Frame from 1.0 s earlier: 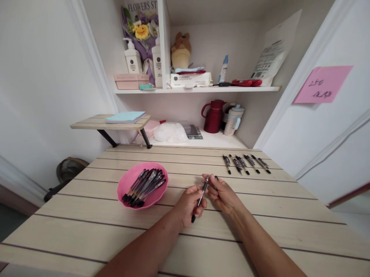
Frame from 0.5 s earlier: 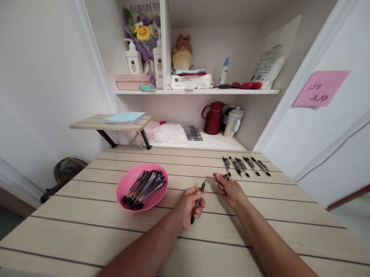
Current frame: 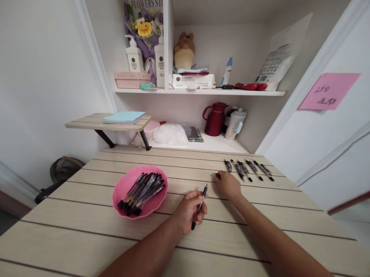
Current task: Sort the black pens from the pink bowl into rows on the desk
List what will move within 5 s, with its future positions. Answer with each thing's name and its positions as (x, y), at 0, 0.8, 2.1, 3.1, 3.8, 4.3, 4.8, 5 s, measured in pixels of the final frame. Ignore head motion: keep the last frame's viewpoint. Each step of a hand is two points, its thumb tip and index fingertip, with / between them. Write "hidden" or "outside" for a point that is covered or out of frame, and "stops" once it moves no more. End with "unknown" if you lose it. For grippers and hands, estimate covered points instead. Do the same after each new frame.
black gel pen: (200, 206) (195, 201) (196, 200) (196, 200) (195, 198) (193, 190) (215, 172) (218, 171)
clear and black pen cap: (218, 175) (219, 165) stops
left hand: (204, 197)/(206, 197) (198, 190)/(201, 190) (200, 191)/(202, 191) (200, 191)/(202, 192) (197, 188)/(198, 190) (192, 185)/(192, 184) (190, 183)/(194, 180) (192, 184)/(195, 181)
right hand: (216, 177)/(216, 180) (219, 177)/(216, 173) (227, 175)/(225, 174) (224, 173)/(224, 172) (212, 176)/(214, 179) (198, 202)/(201, 207) (220, 180)/(220, 184) (221, 178)/(221, 181)

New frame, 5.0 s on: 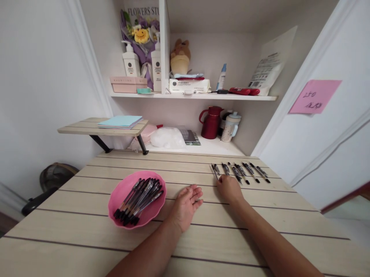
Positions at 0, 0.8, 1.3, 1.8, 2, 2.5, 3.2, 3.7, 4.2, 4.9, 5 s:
black gel pen: hidden hidden hidden hidden hidden hidden (210, 214) (204, 220) (199, 211) (198, 208) (198, 207)
clear and black pen cap: hidden hidden hidden hidden hidden hidden (216, 195) (218, 188) (212, 173) (211, 166) (211, 165)
left hand: (191, 190)/(194, 187) (193, 191)/(196, 188) (194, 192)/(196, 188) (196, 195)/(197, 191) (162, 187)/(164, 184) (135, 190)/(136, 191) (217, 213)/(215, 207) (211, 210)/(211, 205) (204, 200)/(204, 197) (203, 198)/(204, 196) (203, 198)/(204, 196)
right hand: (220, 182)/(220, 185) (222, 178)/(222, 180) (222, 178)/(224, 180) (226, 203)/(227, 210) (221, 219)/(221, 227) (219, 221)/(217, 223) (213, 189)/(209, 194) (221, 186)/(218, 187) (212, 178)/(212, 180) (212, 169)/(211, 168) (211, 169)/(211, 170)

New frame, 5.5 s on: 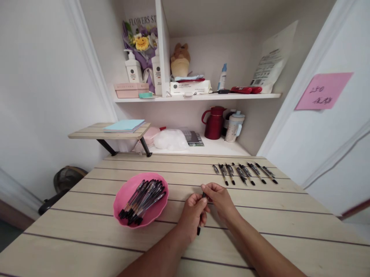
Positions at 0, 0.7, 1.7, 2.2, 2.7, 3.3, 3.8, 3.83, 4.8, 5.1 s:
black gel pen: (201, 213) (201, 211) (201, 212) (202, 212) (201, 212) (201, 212) (199, 211) (198, 210) (210, 176) (214, 173)
left hand: (207, 199)/(205, 202) (207, 199)/(207, 203) (207, 198)/(209, 199) (208, 199)/(209, 201) (207, 200)/(210, 201) (207, 200)/(210, 202) (203, 197)/(206, 198) (202, 196)/(205, 197) (190, 188)/(194, 185) (193, 190)/(196, 186)
right hand: (202, 186)/(206, 194) (206, 184)/(205, 192) (205, 187)/(203, 190) (208, 185)/(206, 186) (224, 180)/(223, 179) (221, 176)/(221, 177) (216, 182)/(219, 189) (214, 185)/(217, 194) (217, 186)/(217, 188) (218, 182)/(219, 182)

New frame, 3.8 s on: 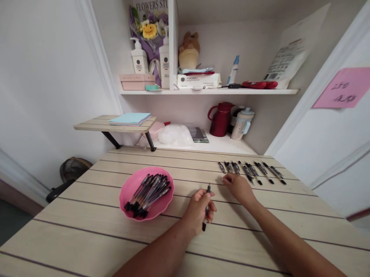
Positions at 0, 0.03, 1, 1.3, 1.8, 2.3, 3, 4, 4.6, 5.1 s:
black gel pen: (206, 208) (205, 206) (217, 173) (220, 170) stops
black gel pen: hidden hidden hidden hidden hidden hidden (209, 219) (214, 227) (206, 214) (206, 212)
clear and black pen cap: hidden hidden hidden hidden hidden hidden (216, 195) (237, 194) (217, 166) (213, 165)
left hand: (210, 194)/(212, 195) (209, 193)/(211, 194) (196, 184)/(200, 181) (199, 186)/(202, 183) (207, 191)/(207, 187) (148, 186)/(148, 185) (214, 204)/(214, 203) (224, 217)/(222, 213) (213, 203)/(213, 201) (213, 200)/(212, 199)
right hand: (222, 180)/(224, 187) (220, 182)/(223, 191) (223, 183)/(223, 185) (223, 179)/(224, 179) (221, 191)/(222, 197) (206, 218)/(211, 228) unknown

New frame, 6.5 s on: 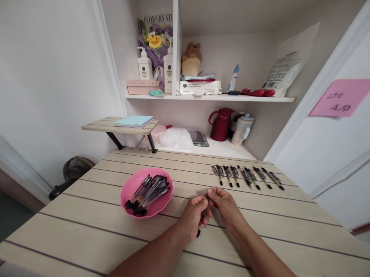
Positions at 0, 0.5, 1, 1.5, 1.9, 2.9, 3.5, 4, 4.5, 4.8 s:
black gel pen: (202, 215) (204, 214) (203, 213) (204, 213) (204, 214) (199, 200) (201, 202) stops
left hand: (208, 198)/(211, 205) (209, 200)/(212, 205) (208, 199)/(211, 205) (209, 200)/(212, 205) (209, 200)/(213, 205) (198, 189)/(198, 191) (200, 190)/(200, 193) stops
right hand: (210, 190)/(208, 196) (216, 185)/(211, 185) (223, 183)/(226, 189) (216, 178)/(220, 179) (217, 177)/(220, 178) (223, 176)/(222, 179) (213, 169)/(218, 169) (219, 174)/(219, 177) (215, 178)/(215, 180) (218, 177)/(216, 180)

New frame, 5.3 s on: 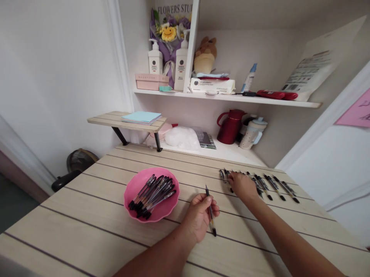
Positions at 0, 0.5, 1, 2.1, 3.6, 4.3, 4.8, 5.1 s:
black gel pen: (210, 211) (210, 211) (209, 209) (220, 177) stops
black gel pen: hidden hidden hidden hidden (181, 192) (224, 226) (227, 233) (223, 231)
clear and black pen cap: hidden hidden hidden hidden (191, 177) (233, 209) (245, 207) (252, 205)
left hand: (211, 198)/(210, 200) (211, 198)/(210, 200) (209, 196)/(208, 198) (209, 198)/(207, 194) (185, 191)/(184, 186) (233, 228)/(229, 225) (237, 235)/(241, 234) (233, 231)/(232, 223)
right hand: (230, 180)/(230, 182) (224, 182)/(226, 184) (223, 186)/(226, 193) (223, 185)/(224, 187) (220, 216)/(221, 226) (229, 206)/(233, 219) (244, 202)/(245, 213) (251, 202)/(248, 205)

